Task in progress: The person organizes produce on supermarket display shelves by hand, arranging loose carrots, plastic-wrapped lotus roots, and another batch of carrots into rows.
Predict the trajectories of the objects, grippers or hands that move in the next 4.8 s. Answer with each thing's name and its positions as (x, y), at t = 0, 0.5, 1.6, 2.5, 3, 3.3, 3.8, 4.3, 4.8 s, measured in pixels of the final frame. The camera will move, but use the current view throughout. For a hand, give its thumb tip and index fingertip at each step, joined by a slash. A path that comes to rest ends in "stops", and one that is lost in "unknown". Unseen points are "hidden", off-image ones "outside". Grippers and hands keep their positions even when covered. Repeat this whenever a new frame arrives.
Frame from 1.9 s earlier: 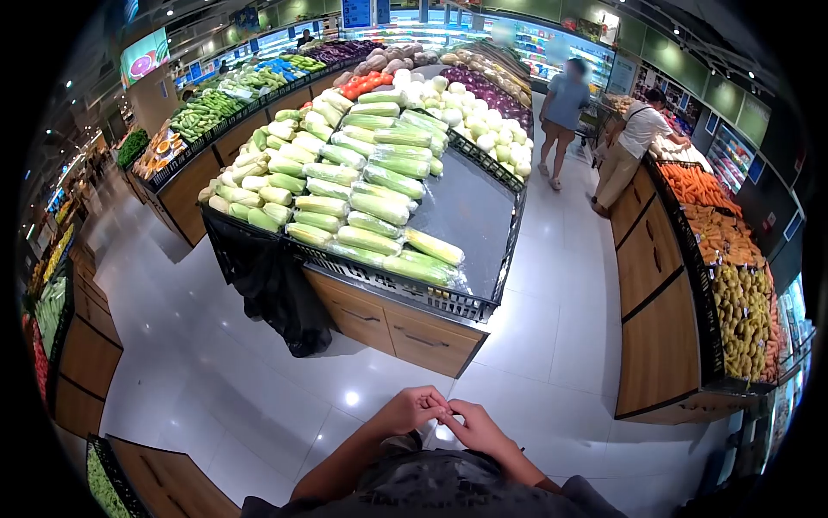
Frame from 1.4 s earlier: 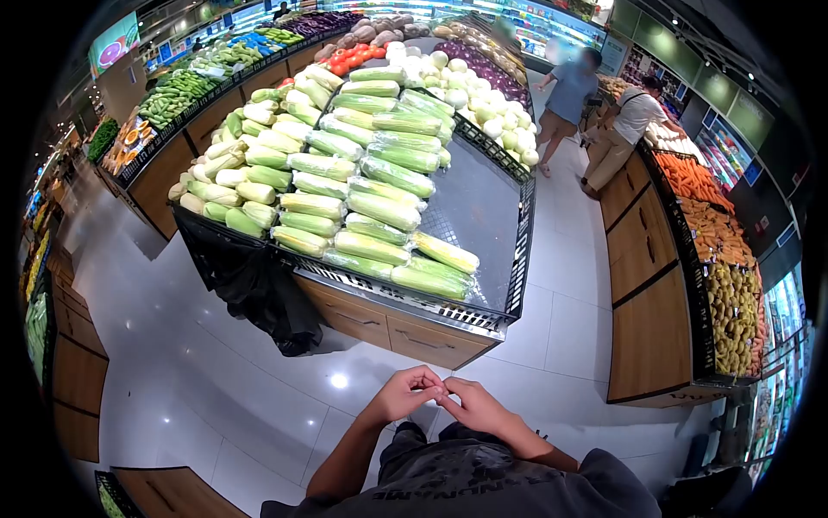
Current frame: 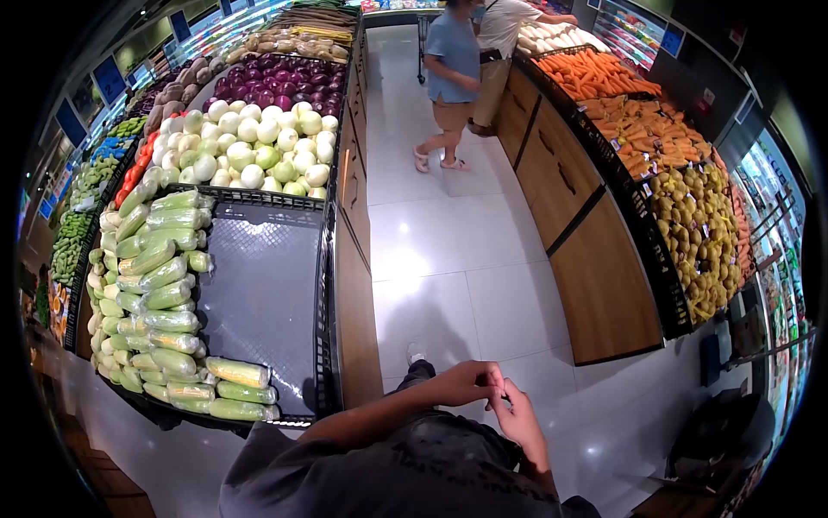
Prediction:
left hand: (497, 393)/(498, 392) (428, 232)/(428, 231) (370, 82)/(384, 82) (371, 39)/(382, 39) (381, 31)/(385, 32) (362, 33)/(364, 34) (320, 41)/(305, 37) (315, 51)/(298, 46) (310, 49)/(295, 49)
right hand: (492, 393)/(491, 390) (428, 239)/(428, 240) (380, 75)/(376, 79) (387, 38)/(375, 45) (387, 30)/(377, 37) (371, 29)/(363, 37) (323, 29)/(319, 28) (306, 41)/(302, 36) (306, 39)/(303, 37)

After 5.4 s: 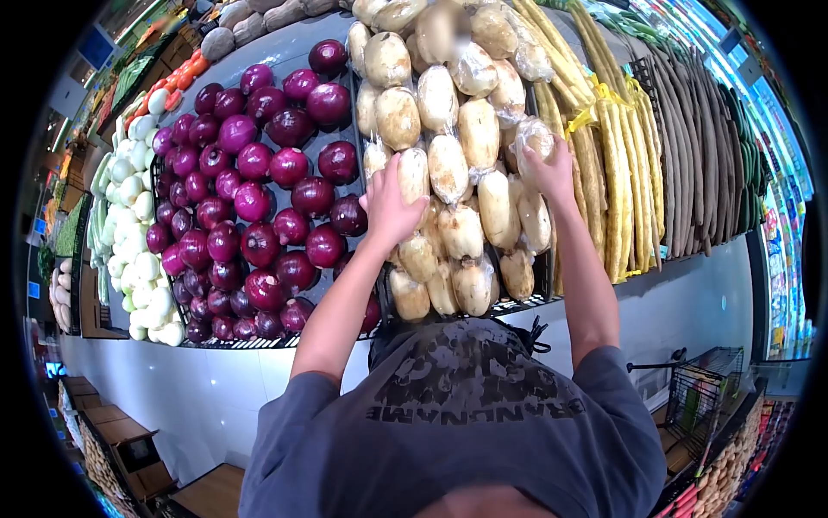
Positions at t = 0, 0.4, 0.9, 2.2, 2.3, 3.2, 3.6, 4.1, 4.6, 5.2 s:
long plastic-wrapped lotus root: (413, 179) (413, 178) (412, 179) (410, 190) (411, 190) (411, 190) (411, 190) (406, 186) (416, 226) (413, 235)
small plastic-wrapped lotus root: (418, 255) (418, 255) (418, 255) (418, 255) (421, 257) (428, 273) (391, 238) (383, 236) stops
left hand: (424, 200)/(395, 154) (424, 202)/(395, 155) (423, 202)/(394, 155) (417, 228)/(390, 184) (420, 246)/(388, 197) (432, 274)/(398, 207) (439, 295)/(418, 244) (389, 275)/(375, 238) (405, 257)/(405, 231) (416, 151)/(380, 105)
right hand: (524, 148)/(552, 134) (525, 145)/(555, 135) (525, 148)/(560, 134) (488, 271)/(498, 253) (470, 286)/(490, 261) (460, 296)/(492, 272) (452, 280)/(476, 258) (395, 215)/(433, 179) (411, 252)/(434, 213) (404, 268)/(433, 234)

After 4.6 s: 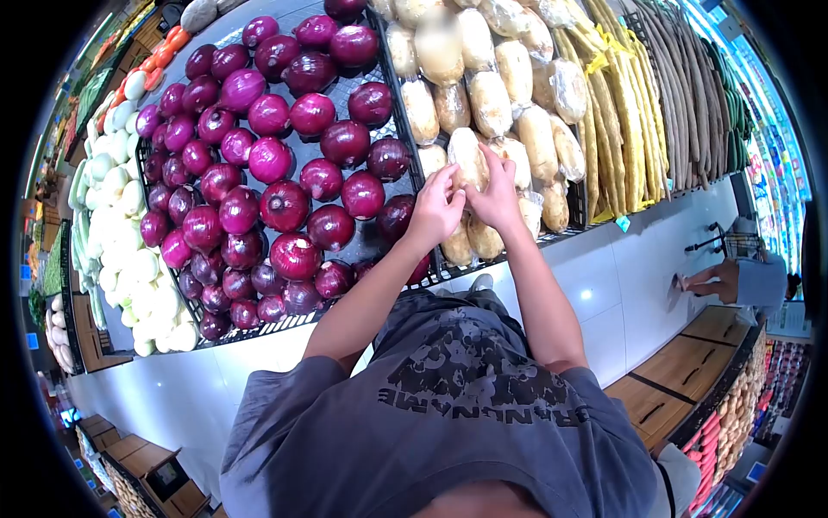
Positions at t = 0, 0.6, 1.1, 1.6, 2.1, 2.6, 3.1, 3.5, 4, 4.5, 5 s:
oval plastic-wrapped lotus root: (439, 53) (440, 55) (437, 52) (436, 78) (453, 91) (450, 96) stops
plump plastic-wrapped lotus root: (437, 3) (437, 3) (437, 3) (437, 3) (437, 3) (428, 33) stops
left hand: (461, 193)/(456, 166) (463, 85)/(423, 41) (460, 66)/(410, 24) (459, 98)/(412, 50) (475, 112)/(432, 65) (470, 118)/(426, 75) (473, 125)/(436, 88) stops
right hand: (465, 187)/(484, 146) (462, 203)/(487, 166) (466, 205)/(489, 166) (475, 196)/(489, 159) (474, 48)/(475, 24) (411, 22)/(422, 6) outside outside outside outside outside

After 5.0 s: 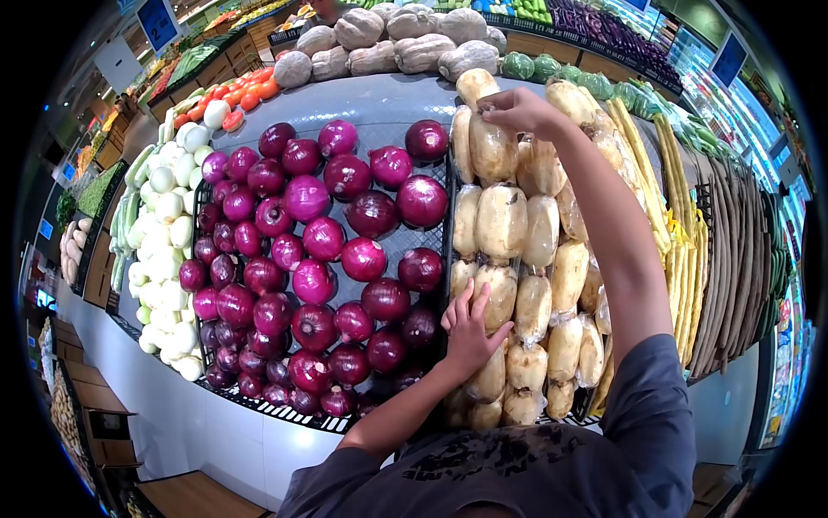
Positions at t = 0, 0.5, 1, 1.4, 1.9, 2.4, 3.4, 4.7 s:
round pale plastic-wrapped lotus root: (477, 88) (477, 88) (478, 90) (475, 90) (503, 68) (532, 125) (519, 137) (621, 138)
left hand: (508, 326)/(485, 286) (508, 326)/(485, 285) (507, 328)/(484, 285) (509, 329)/(486, 287) (509, 329)/(485, 287) (508, 324)/(485, 285) (481, 114)/(474, 107) (525, 132)/(517, 112)
right hand: (481, 119)/(477, 107) (474, 121)/(472, 112) (476, 85)/(493, 73) (470, 90)/(487, 89) (501, 73)/(510, 50) (527, 144)/(552, 111) (529, 126)/(536, 123) (603, 149)/(648, 129)

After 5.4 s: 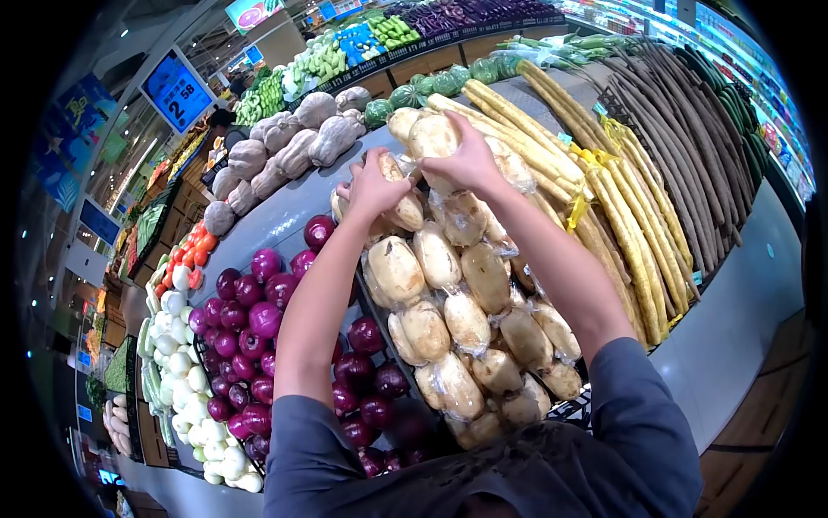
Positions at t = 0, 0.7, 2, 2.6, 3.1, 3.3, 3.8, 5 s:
round pale plastic-wrapped lotus root: (433, 142) (398, 140) (409, 165) hidden hidden hidden hidden hidden
left hand: (413, 185)/(382, 153) (408, 189)/(374, 155) (410, 194)/(399, 154) (425, 185)/(422, 159) (419, 196)/(427, 170) (418, 195)/(430, 160) (658, 329)/(655, 318) (769, 341)/(767, 344)
right hand: (422, 162)/(445, 113) (399, 164)/(398, 113) (498, 137)/(482, 127) (641, 419)/(631, 408) (624, 464)/(614, 454) (636, 456)/(629, 447) (710, 422)/(708, 413) unknown

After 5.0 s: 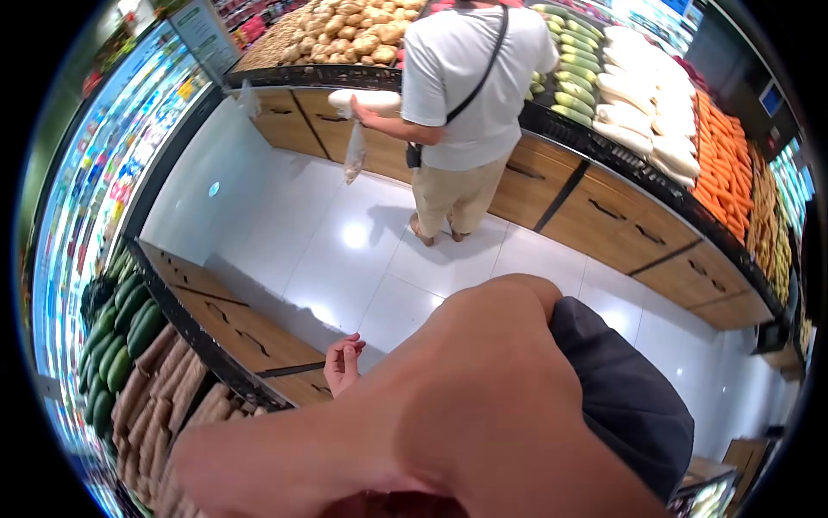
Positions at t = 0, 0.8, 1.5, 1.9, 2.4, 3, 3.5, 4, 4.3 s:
left hand: (350, 346)/(354, 344) (435, 279)/(440, 280) (632, 299)/(635, 298) (653, 294)/(656, 293) (661, 222)/(661, 221) (704, 241)/(704, 238) (729, 251)/(730, 248) (740, 249)/(744, 244) (729, 208)/(736, 198)
right hand: outside (590, 314)/(616, 284) (659, 300)/(663, 278) (657, 304)/(662, 282) (667, 220)/(668, 207) (704, 241)/(706, 236) (730, 251)/(732, 246) (744, 261)/(746, 253) (757, 265)/(759, 258)

